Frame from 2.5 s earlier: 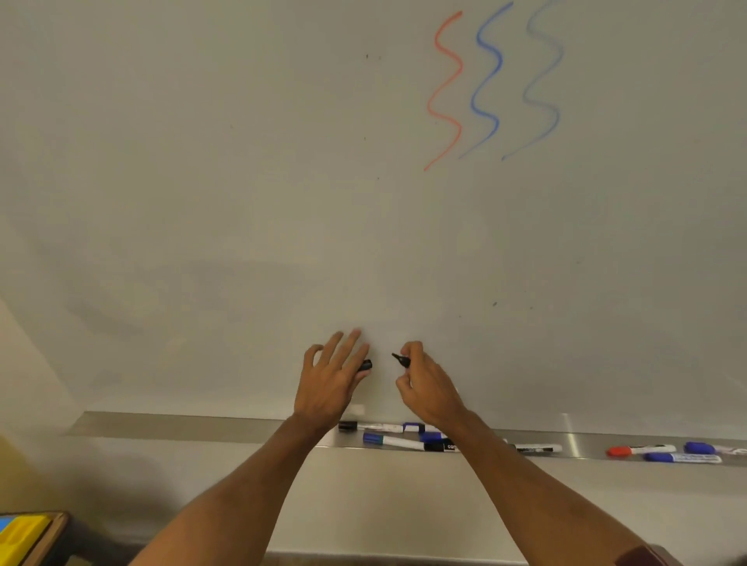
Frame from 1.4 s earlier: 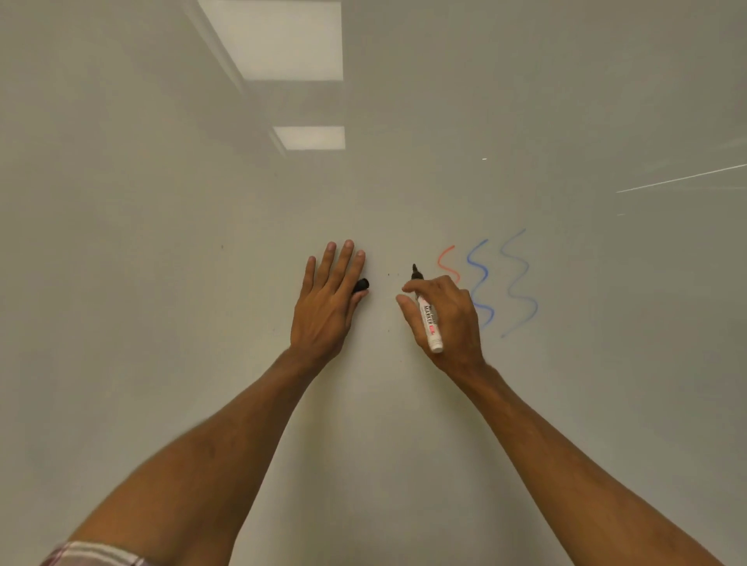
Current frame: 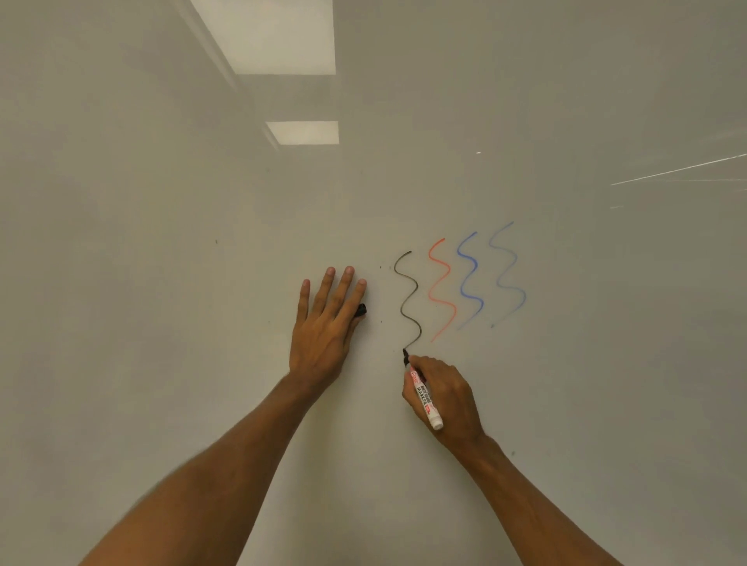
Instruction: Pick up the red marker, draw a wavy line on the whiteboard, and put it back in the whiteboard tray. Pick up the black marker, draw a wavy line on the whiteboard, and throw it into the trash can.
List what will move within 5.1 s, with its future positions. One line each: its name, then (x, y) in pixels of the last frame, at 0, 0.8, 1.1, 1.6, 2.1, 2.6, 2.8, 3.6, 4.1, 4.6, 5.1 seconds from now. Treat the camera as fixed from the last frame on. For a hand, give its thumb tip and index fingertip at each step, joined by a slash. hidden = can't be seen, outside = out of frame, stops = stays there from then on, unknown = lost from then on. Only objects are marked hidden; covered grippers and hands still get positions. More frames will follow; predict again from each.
black marker with white barrel: (424, 393) (384, 469) (371, 492) (374, 532) outside outside outside outside outside outside outside
left hand: (357, 311)/(355, 279) (330, 476)/(332, 445) (326, 494)/(332, 458) outside/(342, 527) outside outside outside outside outside outside outside
right hand: (411, 369)/(412, 366) (385, 476)/(372, 456) (376, 514)/(363, 488) (369, 541)/(354, 529) outside/(365, 560) outside outside outside outside outside outside

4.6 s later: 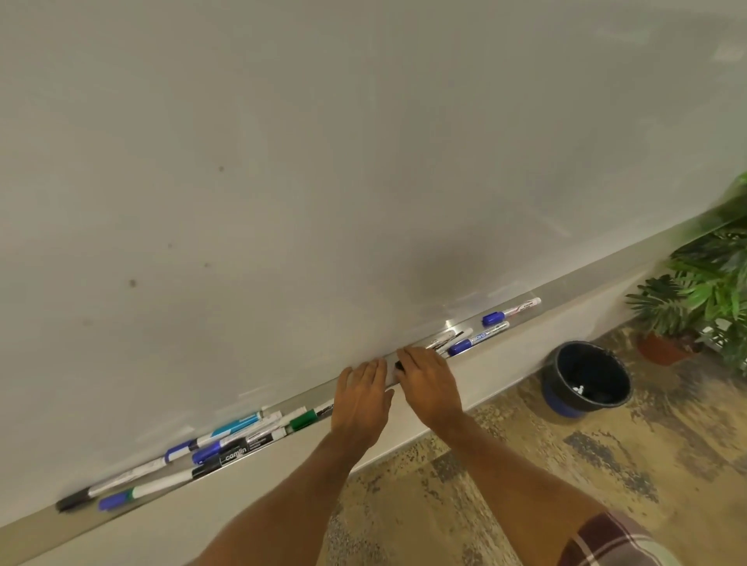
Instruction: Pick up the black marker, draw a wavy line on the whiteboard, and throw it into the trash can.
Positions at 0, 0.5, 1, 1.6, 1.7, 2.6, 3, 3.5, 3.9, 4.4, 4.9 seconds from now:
black marker with black label: (243, 448) (243, 448) (243, 448) (243, 448) (243, 448) (134, 497) (87, 496) outside outside hidden hidden
left hand: (389, 409)/(380, 376) (320, 438)/(302, 413) (256, 472)/(234, 428) (155, 507)/(139, 468) (131, 517)/(130, 493) (84, 530)/(89, 488) outside/(39, 533) outside outside unknown
right hand: (396, 387)/(402, 363) (307, 426)/(317, 410) (241, 463)/(258, 426) (154, 495)/(189, 470) (141, 544)/(164, 489) (139, 549)/(119, 507) (71, 531)/(47, 519) outside outside unknown

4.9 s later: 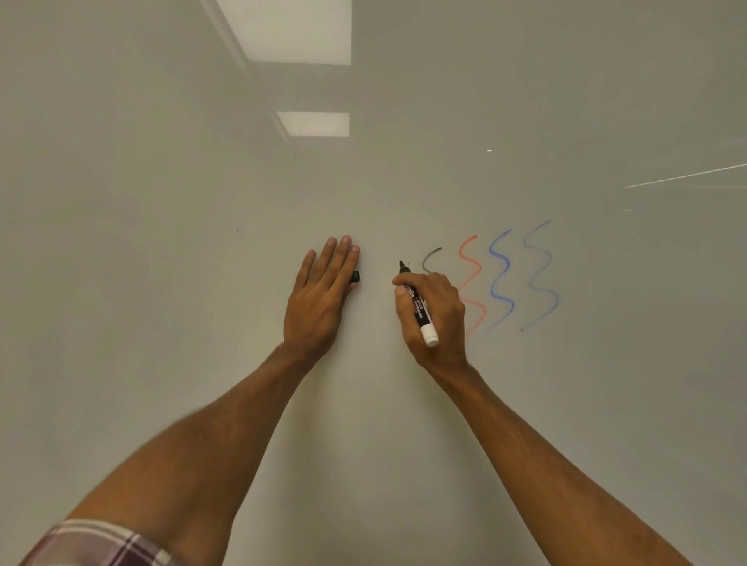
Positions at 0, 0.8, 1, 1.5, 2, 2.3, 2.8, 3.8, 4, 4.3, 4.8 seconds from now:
black marker with black label: (419, 307) (416, 346) (421, 373) (410, 419) (393, 474) (390, 521) (393, 553) outside outside outside outside
left hand: (346, 279)/(347, 245) (351, 280)/(348, 248) (351, 280)/(348, 249) (358, 373)/(357, 338) (349, 488)/(351, 451) (342, 522)/(344, 483) outside/(351, 558) outside outside outside outside
right hand: (401, 288)/(399, 279) (407, 326)/(410, 324) (412, 355)/(414, 354) (390, 411)/(398, 394) (385, 489)/(375, 475) (385, 531)/(377, 517) outside/(370, 554) outside outside outside outside

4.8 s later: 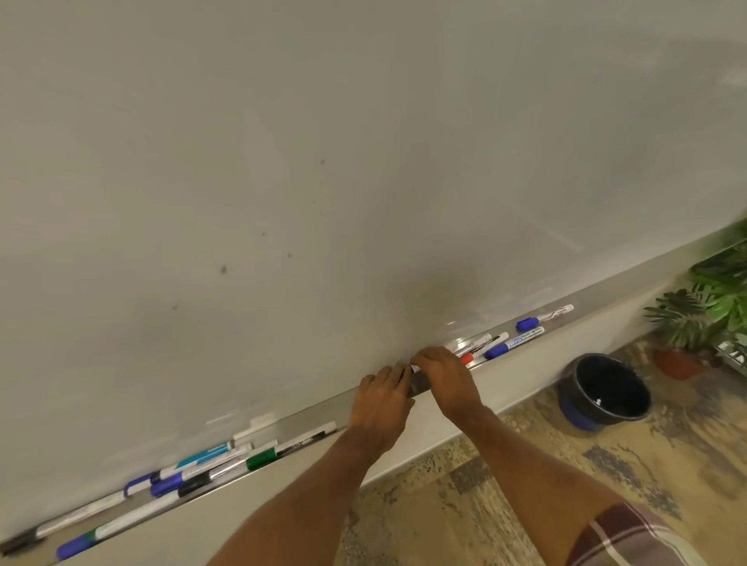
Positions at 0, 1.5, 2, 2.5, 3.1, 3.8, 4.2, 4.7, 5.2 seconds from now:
black marker with black label: (437, 357) (424, 366) stops
black marker with white barrel: (64, 522) (64, 522) (64, 522) (64, 526) (33, 539) (26, 538) (11, 519) outside hidden
left hand: (412, 399)/(410, 367) (124, 540)/(133, 486) outside/(22, 531) outside outside outside outside outside unknown
right hand: (410, 374)/(411, 359) (160, 553)/(184, 490) outside/(71, 535) outside/(39, 542) outside/(4, 565) outside outside outside unknown

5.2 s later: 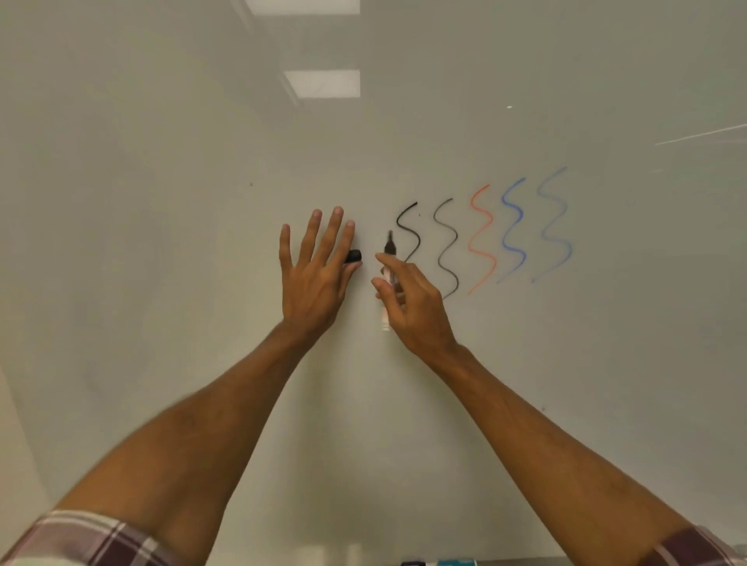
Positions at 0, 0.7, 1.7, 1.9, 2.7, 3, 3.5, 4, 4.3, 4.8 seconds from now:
black marker with white barrel: (389, 281) (397, 253) (389, 367) (381, 383) (369, 476) (368, 490) (394, 514) (461, 553) outside outside
left hand: (356, 259)/(344, 221) (355, 237)/(347, 198) (339, 314)/(335, 280) (339, 371)/(336, 335) (320, 479)/(321, 441) (333, 497)/(333, 467) (350, 552)/(350, 530) outside/(423, 559) outside/(542, 547) outside
right hand: (376, 279)/(379, 253) (382, 233)/(391, 217) (367, 347)/(375, 336) (357, 379)/(362, 356) (357, 486)/(352, 473) (351, 502)/(344, 490) (370, 537)/(361, 515) (445, 555)/(436, 540) outside outside

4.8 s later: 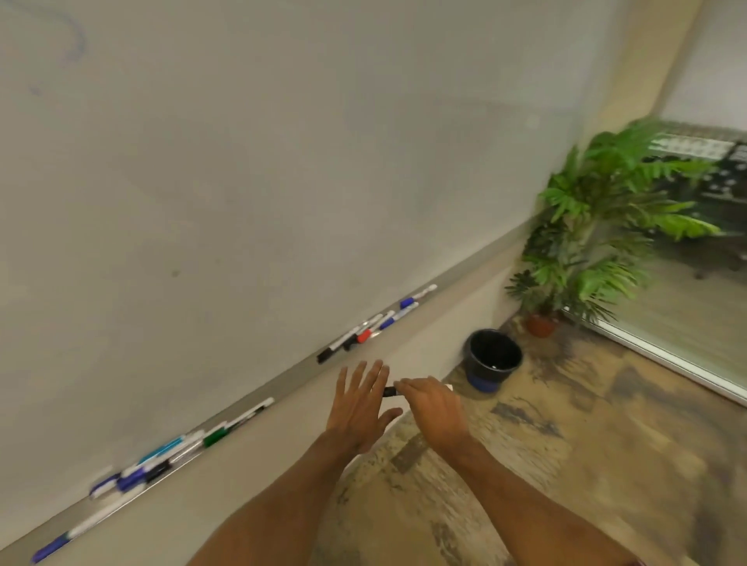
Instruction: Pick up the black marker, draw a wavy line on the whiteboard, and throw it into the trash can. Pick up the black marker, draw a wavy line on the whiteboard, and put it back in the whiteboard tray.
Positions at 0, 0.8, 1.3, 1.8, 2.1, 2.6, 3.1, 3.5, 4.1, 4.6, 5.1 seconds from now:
black marker with white barrel: (418, 390) (506, 345) (524, 327) (518, 326) (513, 334) (498, 345) (498, 345) hidden hidden hidden hidden
left hand: (403, 404)/(387, 363) (493, 318)/(487, 295) (512, 296)/(510, 278) (514, 293)/(506, 279) (510, 303)/(501, 290) (506, 303)/(497, 291) (515, 286)/(507, 274) (522, 265)/(513, 250) (489, 271)/(464, 280) (441, 307)/(413, 318) (343, 376)/(310, 391)
right hand: (402, 418)/(394, 391) (499, 325)/(495, 316) (518, 299)/(518, 298) (523, 297)/(518, 293) (522, 306)/(516, 300) (520, 297)/(518, 300) (525, 286)/(522, 285) (525, 257)/(526, 253) (497, 268)/(491, 254) (460, 295)/(437, 284) (369, 356)/(336, 340)

